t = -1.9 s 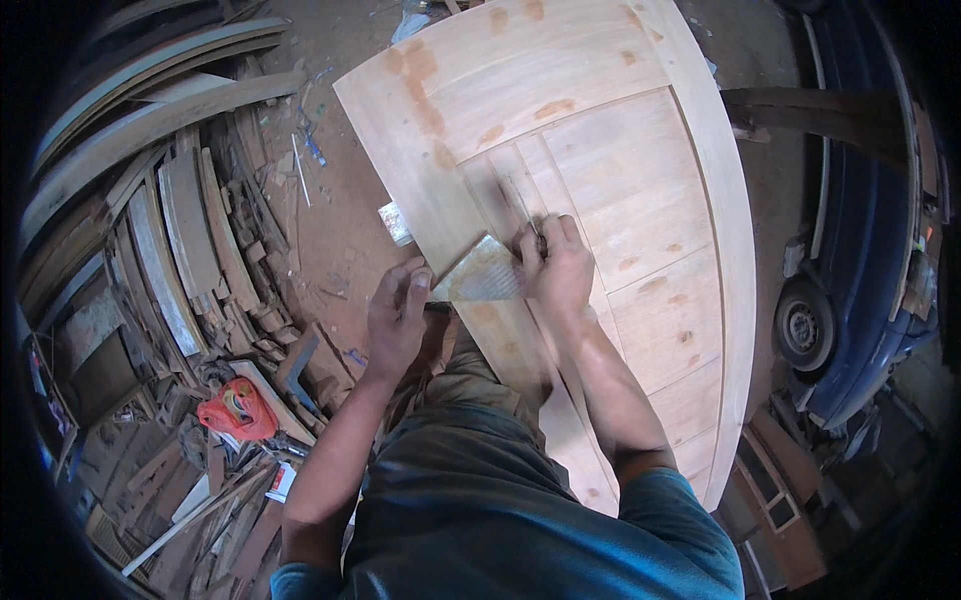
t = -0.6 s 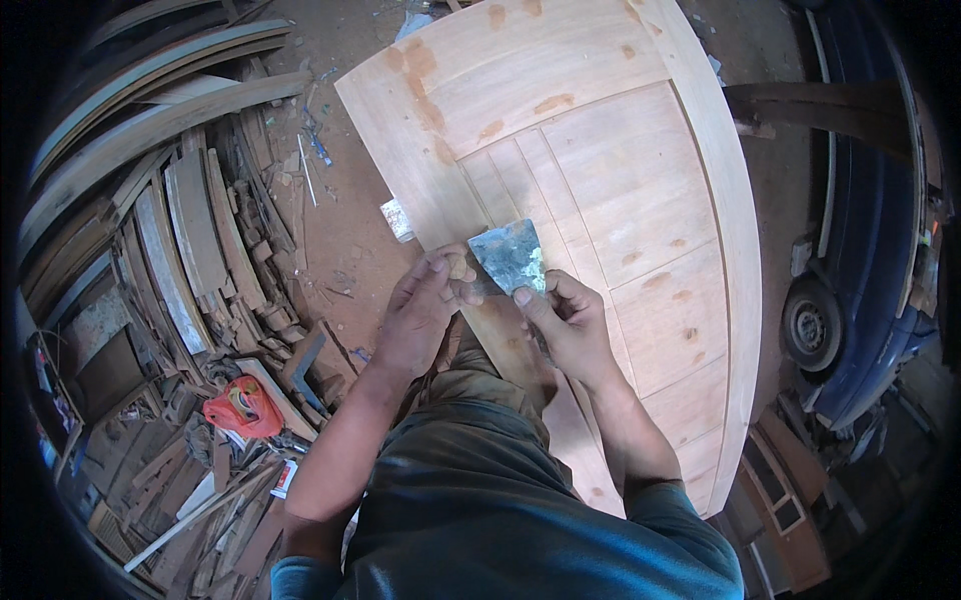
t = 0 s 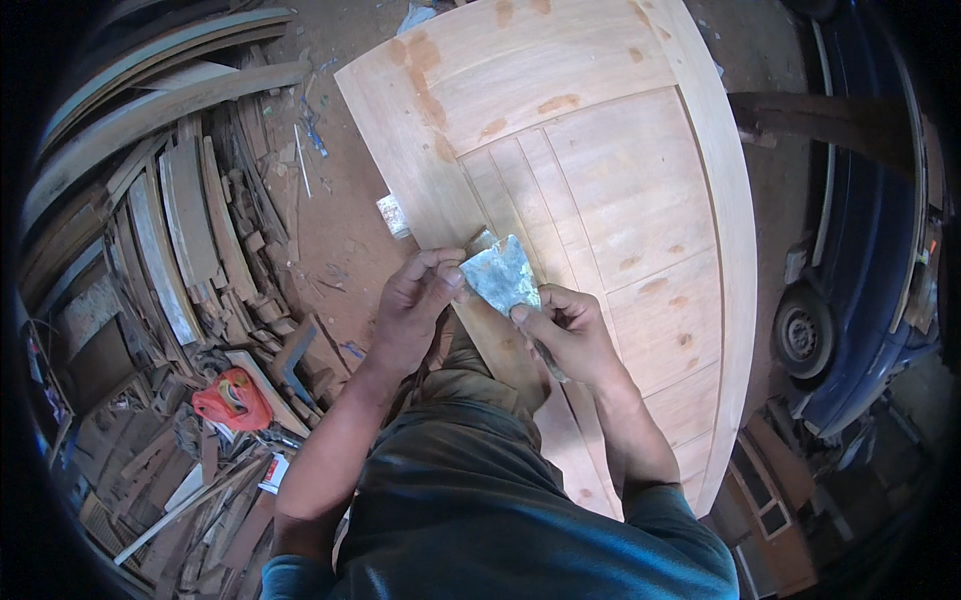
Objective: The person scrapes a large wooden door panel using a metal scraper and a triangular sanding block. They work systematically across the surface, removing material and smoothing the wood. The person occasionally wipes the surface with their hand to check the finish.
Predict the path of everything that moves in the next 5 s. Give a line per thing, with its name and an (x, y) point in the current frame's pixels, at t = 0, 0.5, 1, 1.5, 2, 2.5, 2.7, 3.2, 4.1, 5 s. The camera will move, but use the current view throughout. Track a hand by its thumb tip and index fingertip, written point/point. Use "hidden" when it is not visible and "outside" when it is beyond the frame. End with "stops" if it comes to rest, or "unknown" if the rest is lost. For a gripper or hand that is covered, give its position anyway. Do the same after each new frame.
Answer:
metal scraper with wooden handle: (509, 286) (506, 282) (508, 295) (552, 256) (595, 147) (592, 132) (592, 131) (602, 127) (596, 113) (602, 104)
left hand: (451, 271)/(457, 257) (454, 272)/(458, 254) (456, 285)/(460, 266) (434, 279)/(438, 269) (411, 299)/(413, 291) (408, 305)/(412, 300) (412, 307)/(416, 302) (409, 304)/(412, 301) (421, 293)/(423, 292) (417, 293)/(421, 295)
right hand: (515, 311)/(515, 319) (512, 304)/(510, 310) (514, 319)/(511, 327) (552, 275)/(544, 287) (625, 172)/(610, 145) (636, 143)/(599, 122) (637, 134)/(599, 119) (643, 139)/(611, 119) (637, 120)/(601, 107) (635, 108)/(594, 94)

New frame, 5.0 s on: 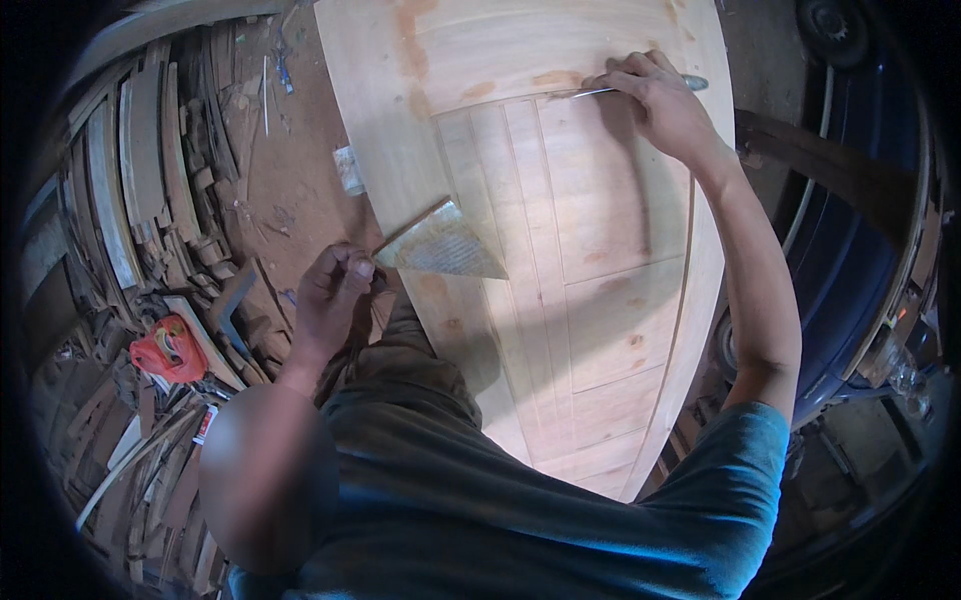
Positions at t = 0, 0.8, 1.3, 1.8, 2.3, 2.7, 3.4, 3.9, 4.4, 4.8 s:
metal scraper with wooden handle: (604, 88) (574, 93) (588, 94) (566, 95) (595, 86) (595, 93) (579, 78) (592, 82) (552, 100) (532, 203)
left hand: (364, 262)/(369, 264) (365, 262)/(367, 263) (367, 260)/(369, 259) (365, 263)/(369, 261) (359, 264)/(362, 263) (361, 262)/(365, 258) (365, 267)/(365, 263) (369, 264)/(373, 259) (375, 277)/(378, 266) (365, 254)/(369, 241)
right hand: (639, 101)/(598, 76) (615, 107)/(585, 82) (623, 115)/(594, 87) (596, 112)/(573, 88) (634, 88)/(604, 70) (634, 112)/(603, 85) (605, 81)/(581, 63) (617, 97)/(595, 71) (570, 125)/(555, 110) (532, 224)/(515, 214)

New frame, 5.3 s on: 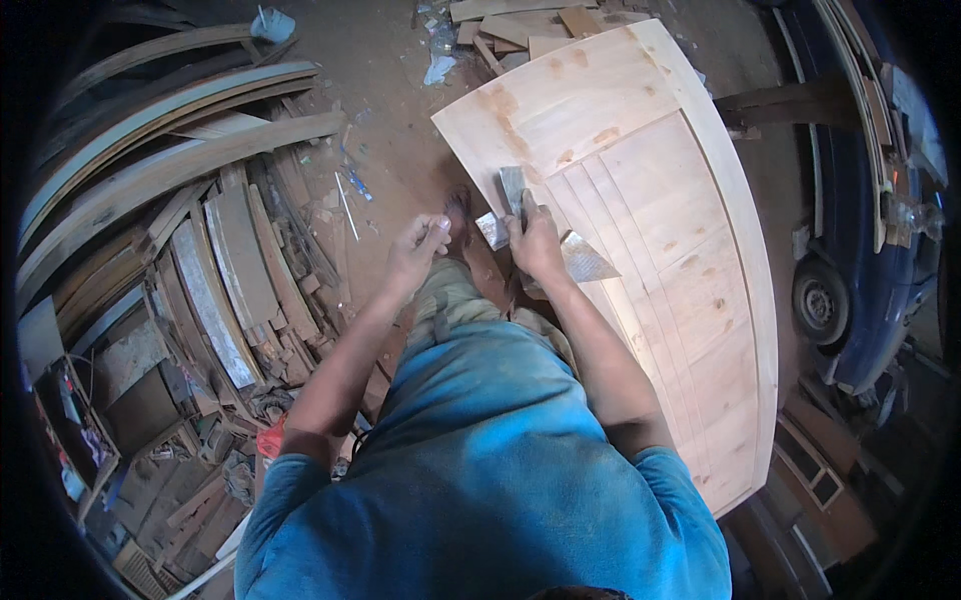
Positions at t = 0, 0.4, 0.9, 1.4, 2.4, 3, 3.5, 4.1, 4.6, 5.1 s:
metal scraper with wooden handle: (514, 195) (513, 203) (517, 200) (565, 168) (553, 225) (559, 247) (536, 180) (431, 109) (435, 105) (532, 97)
left hand: (444, 223)/(448, 228) (396, 171)/(402, 182) (404, 146)/(410, 156) (397, 149)/(405, 155) (530, 163)/(525, 158) (544, 154)/(538, 151) (495, 144)/(502, 149) (398, 87)/(409, 101) (403, 77)/(415, 90) (400, 78)/(408, 95)
right hand: (511, 217)/(529, 192) (502, 226)/(526, 208) (516, 223)/(526, 215) (554, 185)/(572, 190) (543, 234)/(534, 231) (548, 258)/(540, 253) (533, 193)/(519, 194) (426, 112)/(424, 124) (432, 105)/(429, 119) (530, 107)/(532, 114)

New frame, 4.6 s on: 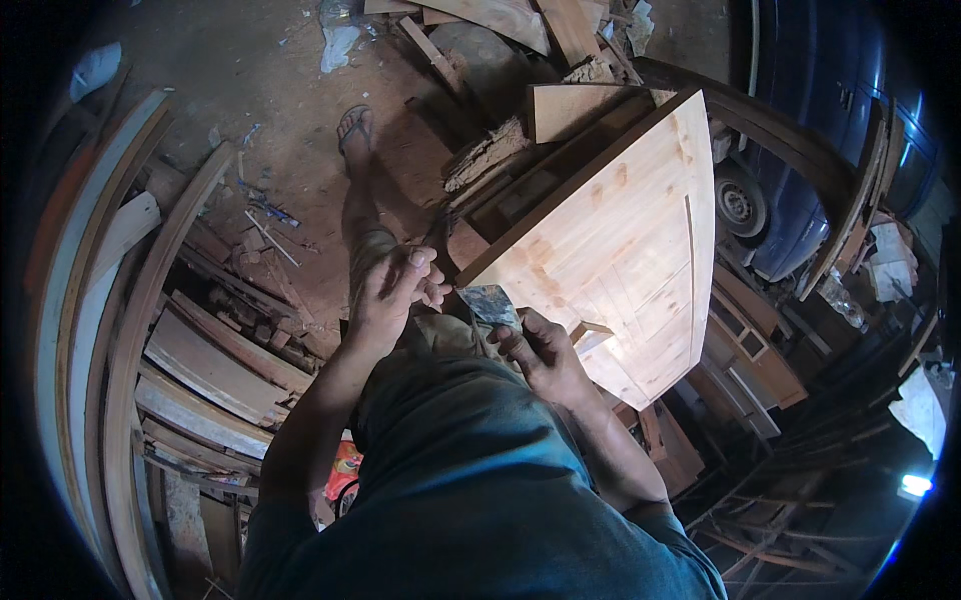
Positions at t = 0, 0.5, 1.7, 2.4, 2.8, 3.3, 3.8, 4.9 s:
metal scraper with wooden handle: (493, 312) (567, 232) (702, 84) (423, 251) hidden (575, 504) (500, 459) (511, 437)
left hand: (417, 255)/(433, 258) (403, 244)/(417, 258) (331, 224)/(351, 234) (315, 185)/(335, 186) (358, 183)/(370, 193) (448, 272)/(446, 246) (569, 335)/(572, 320) (552, 333)/(581, 324)
right hand: (503, 333)/(496, 337) (575, 264)/(573, 265) (718, 88)/(721, 93) (476, 392)/(430, 331) outside/(440, 588) (541, 540)/(539, 521) (488, 463)/(488, 456) (500, 443)/(499, 434)

